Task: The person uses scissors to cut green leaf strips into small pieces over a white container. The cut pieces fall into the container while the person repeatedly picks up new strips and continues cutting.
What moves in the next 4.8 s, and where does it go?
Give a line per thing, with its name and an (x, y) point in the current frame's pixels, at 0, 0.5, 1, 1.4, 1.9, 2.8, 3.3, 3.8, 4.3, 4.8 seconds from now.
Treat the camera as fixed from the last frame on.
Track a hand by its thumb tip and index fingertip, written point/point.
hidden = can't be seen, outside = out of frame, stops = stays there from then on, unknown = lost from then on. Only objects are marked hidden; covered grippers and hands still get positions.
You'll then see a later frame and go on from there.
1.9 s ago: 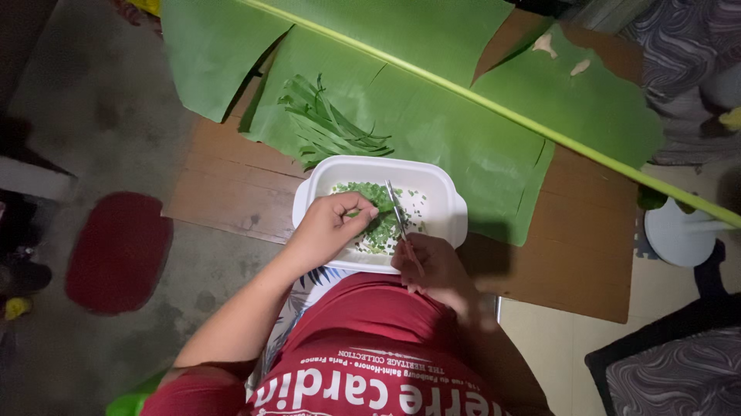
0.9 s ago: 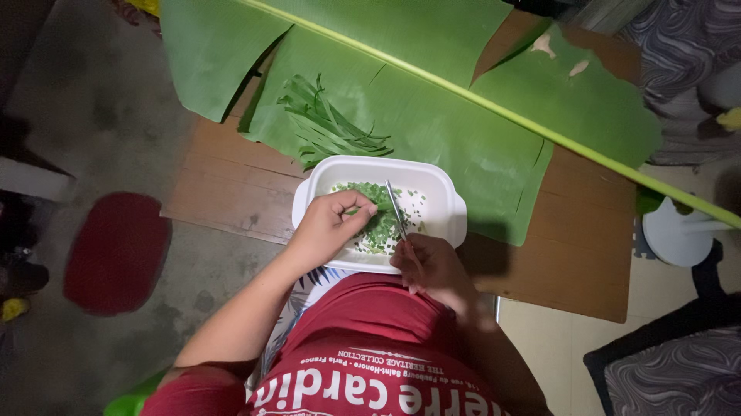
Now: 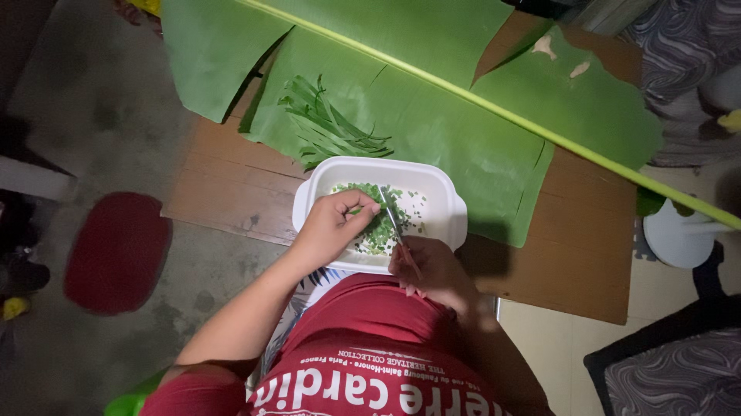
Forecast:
orange-handled scissors: (399, 237) (398, 237) (408, 226) (410, 224) (402, 228) stops
green leaf strip: (379, 207) (379, 206) (387, 245) (376, 239) (368, 202) (374, 203) stops
left hand: (374, 210)/(376, 211) (375, 208)/(374, 212) (385, 248)/(377, 251) (364, 239)/(360, 241) (348, 205)/(353, 208) (363, 208)/(363, 212) (361, 206)/(361, 210) (367, 209)/(367, 214) stops
right hand: (393, 274)/(394, 269) (394, 269)/(394, 269) (394, 250)/(393, 253) (398, 249)/(396, 253) (402, 257)/(389, 227) (406, 250)/(393, 242) (405, 257)/(395, 242) (402, 268)/(393, 244) (400, 276)/(391, 247) (403, 281)/(391, 245)

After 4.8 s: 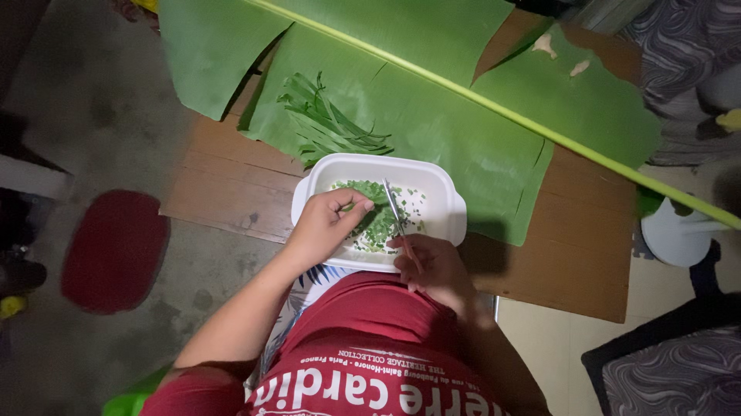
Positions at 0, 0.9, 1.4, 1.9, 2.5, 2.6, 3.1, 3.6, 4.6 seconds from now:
green leaf strip: (376, 203) (376, 205) (387, 246) (382, 242) (363, 193) (360, 187) (367, 196) (371, 199) (376, 203)
left hand: (369, 205)/(369, 208) (371, 207)/(372, 211) (377, 250)/(381, 253) (370, 242)/(367, 246) (332, 198)/(335, 195) (330, 194)/(332, 194) (343, 203)/(345, 202) (350, 209)/(352, 207) (356, 213)/(358, 211)
right hand: (403, 280)/(392, 244) (394, 264)/(389, 255) (398, 261)/(392, 249) (400, 252)/(398, 257) (401, 262)/(395, 241) (402, 272)/(391, 239) (402, 270)/(392, 240) (402, 256)/(393, 236) (400, 265)/(398, 247)

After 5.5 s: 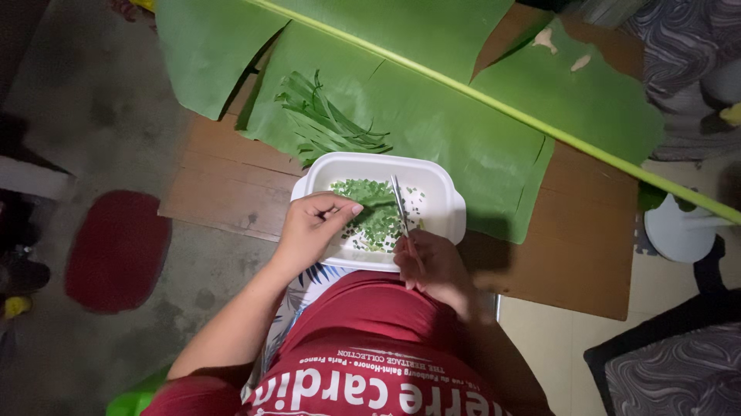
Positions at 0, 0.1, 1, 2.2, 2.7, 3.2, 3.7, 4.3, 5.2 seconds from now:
green leaf strip: (375, 203) (374, 203) (375, 207) (385, 252) (383, 247) (369, 222) (371, 202) (375, 207) (375, 210)
left hand: (356, 211)/(358, 209) (356, 211)/(358, 209) (360, 214)/(363, 212) (378, 258)/(379, 257) (368, 250)/(369, 252) (352, 227)/(357, 226) (349, 211)/(353, 208) (355, 216)/(359, 213) (358, 217)/(362, 213)

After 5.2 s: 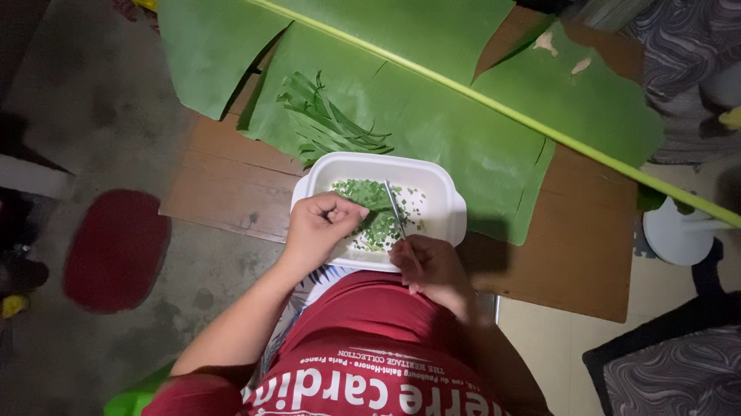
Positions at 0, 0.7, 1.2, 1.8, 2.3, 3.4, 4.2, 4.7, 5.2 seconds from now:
left hand: (359, 217)/(363, 212) (361, 214)/(364, 211) (367, 214)/(367, 214) (359, 217)/(363, 214) (360, 220)/(364, 219) (368, 220)/(369, 221) (369, 217)/(371, 216) (373, 217)/(374, 219) (376, 221)/(377, 221)

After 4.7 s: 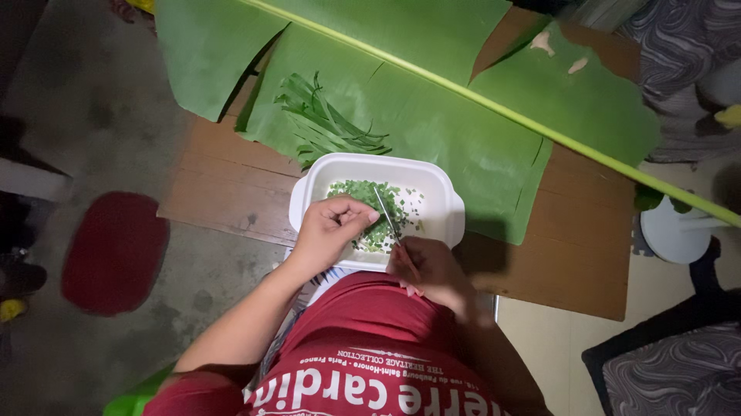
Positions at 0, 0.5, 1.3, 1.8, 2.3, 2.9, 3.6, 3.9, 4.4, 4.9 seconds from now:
orange-handled scissors: (395, 236) (393, 237) (394, 238) (391, 238) (398, 235) (398, 228) (400, 224) (399, 225) (407, 225) (445, 203)
long green leaf strip: hidden hidden hidden hidden hidden hidden (356, 122) (354, 108) (327, 184) (360, 233)
left hand: (373, 218)/(373, 219) (375, 222)/(376, 222) (370, 219)/(371, 221) (372, 217)/(373, 218) (371, 220)/(372, 220) (328, 164)/(326, 162) (358, 129)/(358, 125) (357, 108)/(355, 108) (339, 190)/(324, 184) (350, 246)/(340, 242)
right hand: (389, 270)/(394, 268) (387, 270)/(392, 269) (390, 272)/(391, 268) (386, 278)/(390, 269) (390, 266)/(390, 266) (402, 269)/(391, 226) (404, 260)/(393, 226) (402, 260)/(392, 226) (399, 257)/(392, 237) (418, 221)/(416, 215)

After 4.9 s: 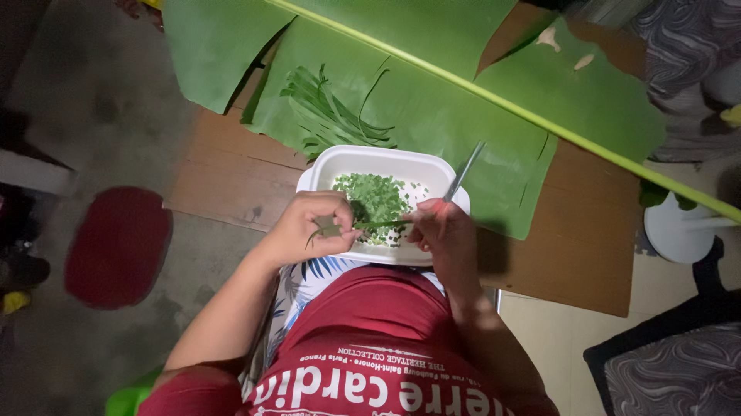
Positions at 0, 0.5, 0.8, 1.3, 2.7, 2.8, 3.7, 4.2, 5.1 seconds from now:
orange-handled scissors: (447, 198) (435, 198) (411, 204) (401, 225) (403, 228) (401, 229) (400, 229) stops
long green leaf strip: (361, 226) (359, 223) (353, 208) stops
left hand: (352, 239)/(342, 234) (376, 226)/(379, 228) (360, 211)/(364, 211) (355, 209)/(356, 205) (362, 208)/(358, 209) (362, 208)/(359, 207) (365, 208)/(361, 209) (366, 204)/(360, 208) (369, 207)/(368, 207)
right hand: (419, 215)/(417, 210) (401, 215)/(406, 207) (403, 240)/(399, 205) (398, 279)/(388, 240) (398, 278)/(390, 242) (393, 268)/(388, 252) (389, 260)/(388, 257) (390, 269)/(388, 258) (385, 260)/(387, 264)

